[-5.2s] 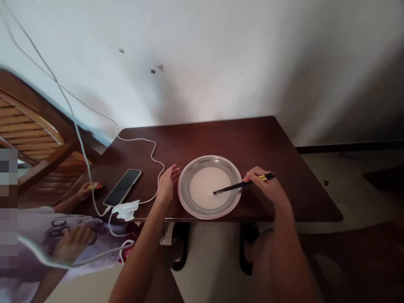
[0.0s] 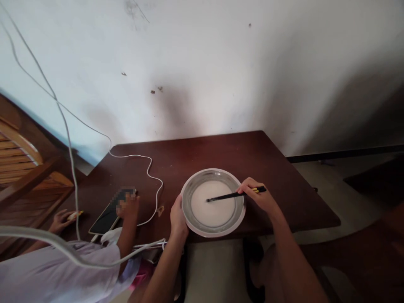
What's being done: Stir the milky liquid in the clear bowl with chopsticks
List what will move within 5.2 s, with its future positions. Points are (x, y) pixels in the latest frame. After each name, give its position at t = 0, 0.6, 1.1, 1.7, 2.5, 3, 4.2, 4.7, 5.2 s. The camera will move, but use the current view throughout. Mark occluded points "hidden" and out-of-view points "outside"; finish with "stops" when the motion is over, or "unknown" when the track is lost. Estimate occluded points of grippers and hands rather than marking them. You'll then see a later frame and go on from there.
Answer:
pair of black chopsticks with gold bands: (237, 194) (245, 195) (239, 191) (238, 192) (248, 192) (239, 193) (243, 195) (244, 189) (239, 194)

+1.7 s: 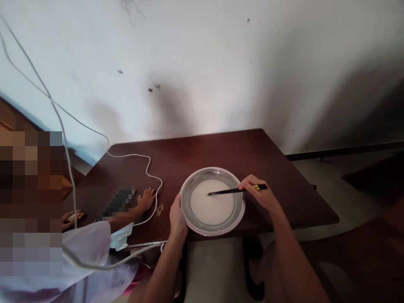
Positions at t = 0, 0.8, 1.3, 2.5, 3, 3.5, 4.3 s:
pair of black chopsticks with gold bands: (237, 190) (247, 190) (238, 192) (242, 193) (243, 187) (239, 193) (244, 187)

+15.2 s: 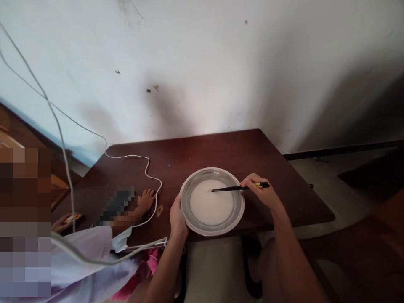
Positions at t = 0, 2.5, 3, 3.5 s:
pair of black chopsticks with gold bands: (241, 188) (236, 193) (242, 189) (235, 194)

